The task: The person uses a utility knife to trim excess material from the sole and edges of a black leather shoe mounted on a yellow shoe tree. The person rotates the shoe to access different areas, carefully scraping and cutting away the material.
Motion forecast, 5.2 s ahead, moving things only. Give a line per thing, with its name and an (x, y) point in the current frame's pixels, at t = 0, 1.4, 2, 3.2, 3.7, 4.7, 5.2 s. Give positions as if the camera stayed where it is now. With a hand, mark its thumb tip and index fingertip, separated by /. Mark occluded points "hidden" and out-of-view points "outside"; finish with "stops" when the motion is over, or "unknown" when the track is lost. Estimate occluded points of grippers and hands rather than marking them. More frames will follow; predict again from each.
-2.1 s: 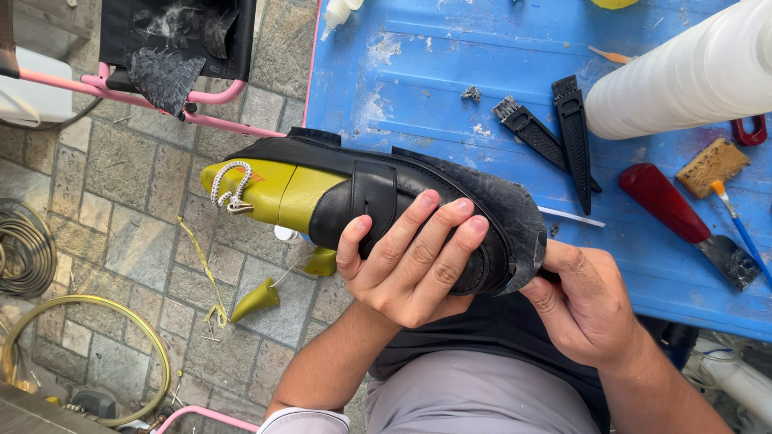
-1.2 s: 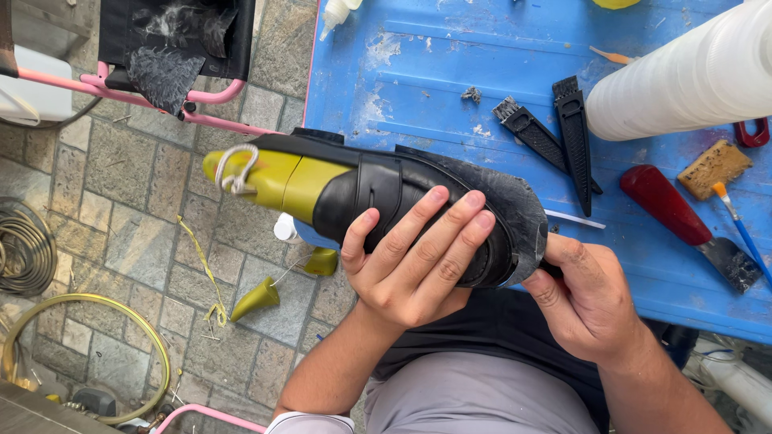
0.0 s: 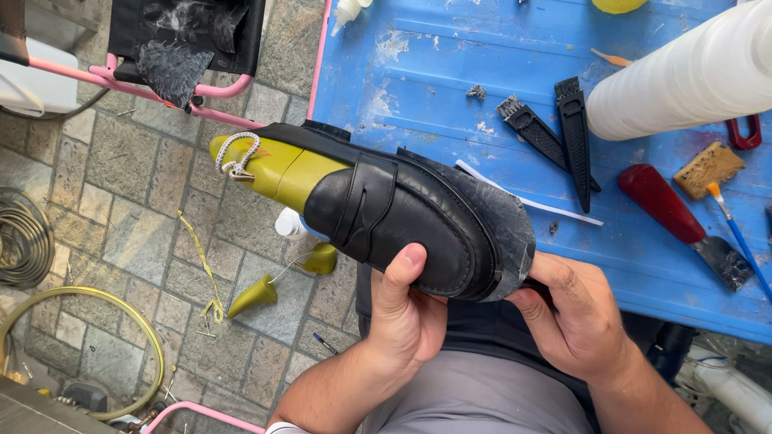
right hand: (504, 288)/(507, 256) (509, 275)/(510, 250) (512, 282)/(509, 255) (543, 285)/(529, 260) (548, 278)/(531, 261) (536, 289)/(512, 272) (510, 304)/(499, 261)

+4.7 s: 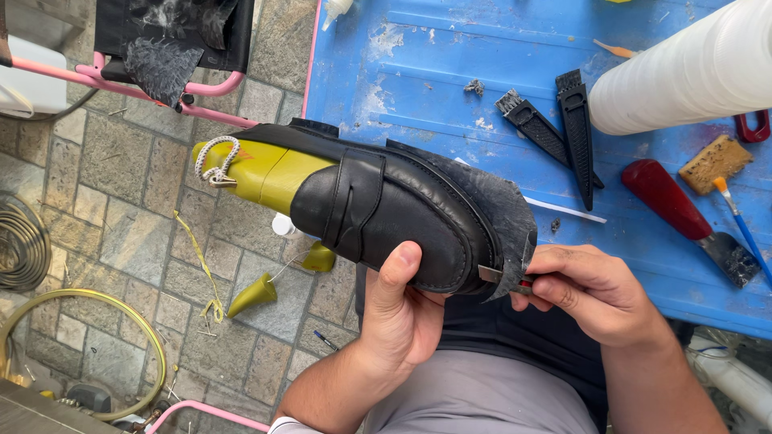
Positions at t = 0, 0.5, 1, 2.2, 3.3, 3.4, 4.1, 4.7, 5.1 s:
black leather loafer on yellow shoe tree: (356, 207) (357, 207) (355, 209) (357, 215) (360, 219) (360, 219) (362, 222) stops
curved dark strip of sole material: (504, 207) (504, 207) (504, 209) (504, 221) (507, 226) (506, 226) (505, 231) stops
left hand: (410, 248)/(423, 213) (412, 248)/(420, 209) (410, 252)/(423, 212) (415, 263)/(419, 220) (419, 269)/(424, 227) (419, 270)/(422, 228) (421, 276)/(428, 235) (424, 281)/(430, 238) (423, 283)/(429, 237)
right hand: (539, 287)/(513, 270) (511, 302)/(500, 259) (507, 287)/(501, 252) (506, 281)/(494, 248) (507, 278)/(495, 253) (507, 279)/(497, 260) (506, 282)/(494, 258) (515, 281)/(490, 247) (512, 281)/(488, 251)

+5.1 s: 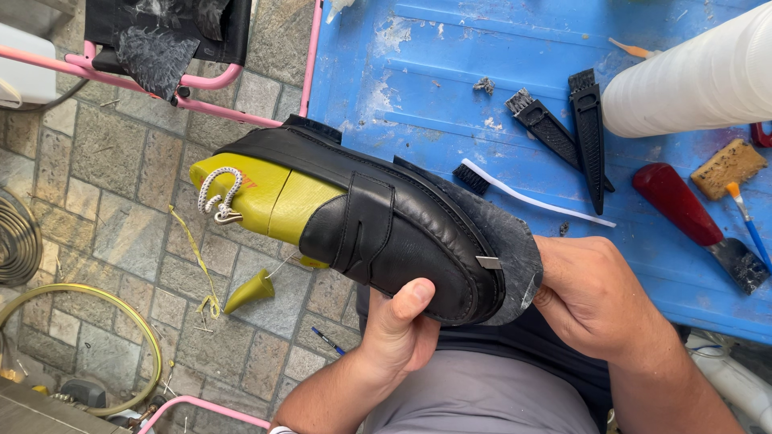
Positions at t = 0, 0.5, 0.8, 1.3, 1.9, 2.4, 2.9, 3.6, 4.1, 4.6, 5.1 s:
black leather loafer on yellow shoe tree: (365, 223) (367, 224) (371, 224) (361, 235) (372, 230) (375, 230) stops
black utility knife: (531, 271) (530, 271) (529, 283) (519, 318) (527, 317) (530, 311) (531, 303) (529, 298) (528, 294) (528, 291) (525, 287)
curved dark strip of sole material: (510, 235) (510, 237) (505, 247) (494, 281) (502, 278) (506, 277) stops
left hand: (427, 285)/(432, 236) (428, 285)/(430, 237) (417, 299)/(398, 236) (402, 289)/(407, 243) (418, 287)/(421, 236) (423, 289)/(423, 238) (427, 290)/(429, 241) (427, 292)/(430, 242) (429, 294)/(431, 244) stops
right hand: (518, 282)/(494, 252) (520, 280)/(496, 252) (514, 291)/(494, 259) (502, 327)/(483, 286) (520, 322)/(497, 282) (524, 321)/(496, 282) (526, 314)/(496, 275) (528, 313)/(501, 281) (523, 308)/(501, 283) (522, 305)/(506, 283) (508, 299)/(493, 269)

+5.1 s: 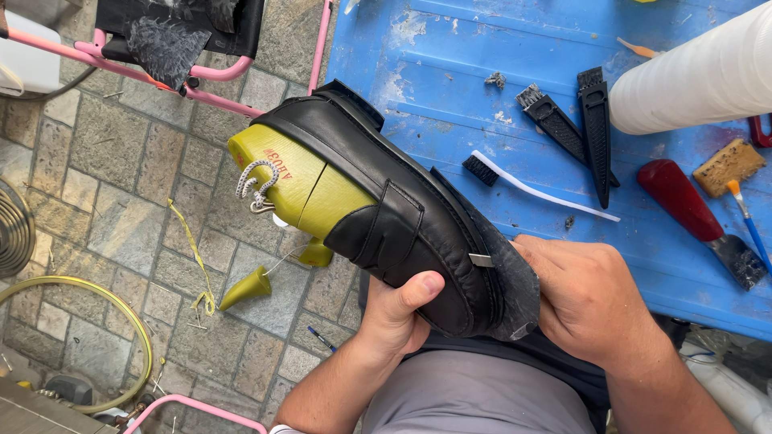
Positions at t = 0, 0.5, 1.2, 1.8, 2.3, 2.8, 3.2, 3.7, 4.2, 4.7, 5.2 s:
black utility knife: (527, 270) (525, 263) (522, 257) (519, 250) (514, 245) (508, 240) (503, 236) (499, 232) (498, 229) (493, 225) (487, 220)
curved dark strip of sole material: (511, 264) (512, 265) (514, 269) (515, 271) (516, 275) (517, 280) (517, 282) stops
left hand: (434, 279)/(436, 235) (437, 281)/(440, 234) (438, 282)/(441, 238) (438, 283)/(444, 239) (438, 286)/(440, 236) (436, 289)/(440, 238) (438, 290)/(441, 237) (439, 293)/(440, 236) (442, 296)/(443, 240) stops
right hand: (511, 282)/(497, 252) (511, 275)/(488, 229) (501, 271)/(481, 224) (493, 265)/(474, 217) (488, 262)/(469, 210) (484, 253)/(459, 201) (480, 248)/(456, 201) (476, 240)/(455, 196) (484, 235)/(457, 196) (485, 234)/(454, 194) (479, 222)/(448, 189)

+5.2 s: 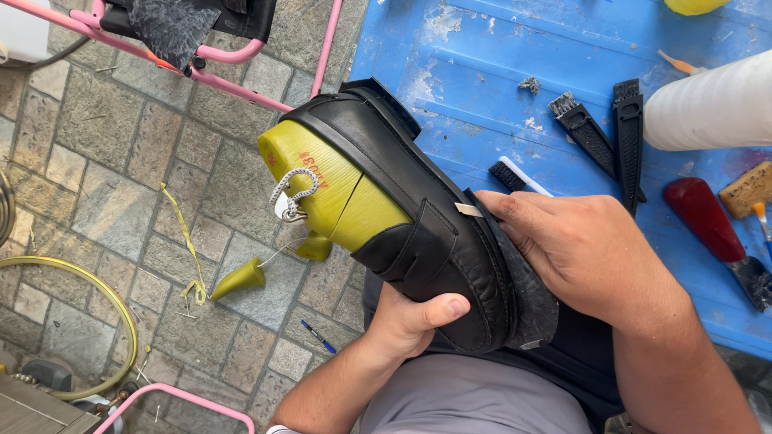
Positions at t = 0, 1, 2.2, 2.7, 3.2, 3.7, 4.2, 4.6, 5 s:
black leather loafer on yellow shoe tree: (411, 224) (410, 227) (410, 226) (409, 224) (408, 226) (357, 276) (490, 358) (529, 386) (544, 361)
black utility knife: (514, 225) (496, 212) (493, 205) (492, 203) (523, 174) (555, 249) outside (725, 373) (697, 370)
curved dark strip of sole material: (534, 294) (525, 293) (509, 249) (506, 247) (481, 231) stops
left hand: (458, 304)/(459, 240) (459, 304)/(458, 234) (459, 303)/(457, 237) (459, 301)/(457, 238) (455, 303)/(456, 241) (349, 391)/(428, 279) outside (396, 404)/(511, 335) outside/(496, 358)
right hand: (505, 227)/(475, 192) (497, 221)/(474, 187) (494, 215)/(462, 179) (495, 215)/(454, 173) (513, 188)/(490, 157) (510, 281)/(503, 237) outside/(753, 368) (652, 415)/(692, 372) (656, 406)/(665, 379)

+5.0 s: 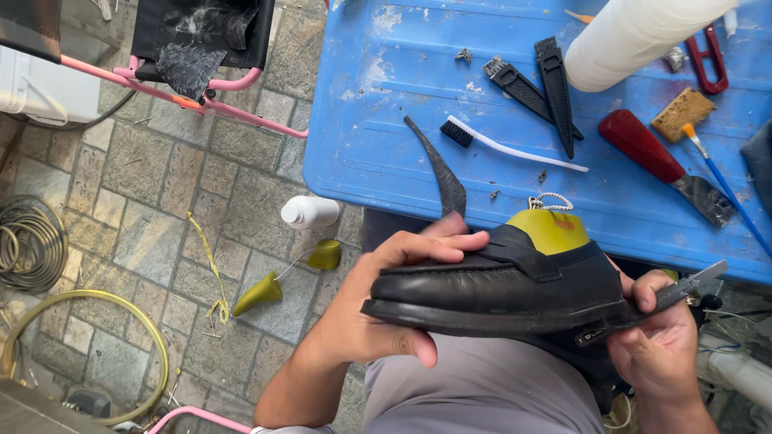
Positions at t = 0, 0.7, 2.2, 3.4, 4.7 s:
black leather loafer on yellow shoe tree: (507, 283) (467, 275) (499, 280) (495, 268) (446, 286)
black utility knife: (666, 298) (631, 283) (642, 314) (647, 323) (564, 240)
left hand: (425, 370)/(447, 253) (357, 246)/(415, 182) (437, 259)/(432, 150) (491, 276)/(416, 167) (387, 214)/(446, 203)
right hand: (631, 335)/(643, 317) (567, 313)/(607, 296) (563, 343)/(606, 333) (558, 328)/(617, 335) (558, 268)/(550, 215)

